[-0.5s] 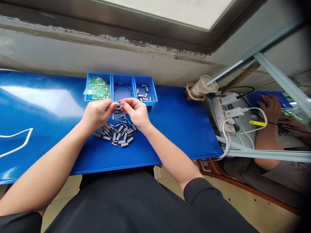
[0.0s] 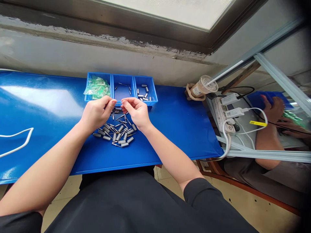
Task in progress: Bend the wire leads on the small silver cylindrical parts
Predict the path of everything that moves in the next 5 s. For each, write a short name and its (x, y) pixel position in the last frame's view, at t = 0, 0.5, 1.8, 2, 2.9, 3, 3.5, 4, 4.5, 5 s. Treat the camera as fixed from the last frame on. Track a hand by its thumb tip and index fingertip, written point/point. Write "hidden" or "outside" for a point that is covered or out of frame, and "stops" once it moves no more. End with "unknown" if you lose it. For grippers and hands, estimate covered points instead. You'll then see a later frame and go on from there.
thin metal pin: (121, 106) (120, 102) (124, 99) (124, 100) (124, 99) (126, 99) (126, 98) (126, 98) (126, 98) hidden
small silver cylindrical part: hidden hidden hidden hidden hidden hidden (118, 111) (118, 112) (119, 105) (117, 105)
left hand: (115, 101)/(113, 105) (117, 103)/(114, 106) (117, 104)/(116, 105) (118, 105)/(119, 99) (119, 105)/(115, 111) (116, 102)/(113, 111) (114, 101)/(113, 109) (114, 102)/(113, 110) (117, 105)/(118, 101) (115, 102)/(115, 103)
right hand: (122, 100)/(121, 101) (122, 99)/(121, 101) (119, 103)/(117, 107) (120, 101)/(120, 111) (120, 100)/(124, 116) (122, 96)/(125, 114) (120, 106)/(120, 110) (119, 112)/(119, 112) (119, 103)/(119, 106) (114, 108)/(118, 105)

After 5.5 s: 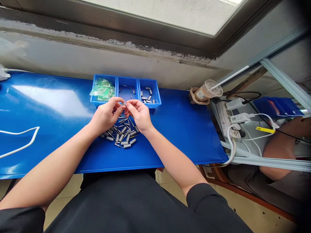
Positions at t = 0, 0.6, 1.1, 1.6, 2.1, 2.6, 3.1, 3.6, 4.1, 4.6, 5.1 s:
small silver cylindrical part: (124, 104) (124, 105) (122, 105) (123, 104) (123, 105) (123, 104) (124, 103) (124, 106) (142, 95) hidden hidden
left hand: (123, 107)/(123, 103) (124, 108)/(124, 104) (122, 105)/(120, 110) (123, 107)/(123, 105) (124, 108)/(123, 103) (122, 105)/(120, 106) (123, 107)/(124, 103) (123, 106)/(123, 108) (123, 107)/(124, 108) (122, 107)/(120, 112) (121, 107)/(119, 113)
right hand: (126, 102)/(125, 103) (126, 102)/(124, 104) (123, 104)/(122, 104) (125, 103)/(124, 104) (125, 102)/(124, 104) (123, 106)/(121, 107) (123, 104)/(123, 106) (124, 104)/(124, 103) (142, 97)/(144, 96) (122, 115)/(123, 113) (121, 129)/(116, 129)

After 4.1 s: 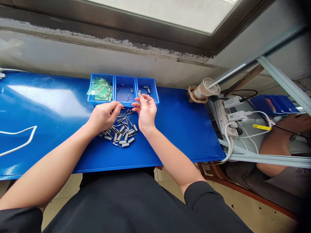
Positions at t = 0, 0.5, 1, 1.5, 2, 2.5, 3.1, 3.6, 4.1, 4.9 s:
small silver part with wire lead: hidden hidden hidden hidden hidden hidden (120, 124) (120, 106) stops
left hand: (120, 106)/(122, 108) (120, 106)/(118, 112) (119, 106)/(117, 112) (119, 106)/(117, 112) (119, 107)/(119, 112) (119, 107)/(118, 112) (119, 107)/(118, 112) (118, 107)/(120, 108) stops
right hand: (140, 96)/(142, 96) (120, 114)/(120, 113) (119, 129)/(114, 129) (122, 127)/(115, 126) (123, 128)/(115, 128) (123, 129)/(115, 128) (120, 127)/(117, 126) (119, 116)/(121, 112) (120, 110)/(124, 108) (121, 110)/(123, 109)

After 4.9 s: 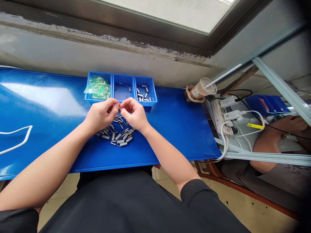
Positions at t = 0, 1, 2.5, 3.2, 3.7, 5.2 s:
right hand: (119, 109)/(121, 108) (119, 111)/(120, 110) (118, 111)/(119, 110) (118, 111)/(120, 110) (112, 131)/(110, 122) (120, 110)/(122, 107)

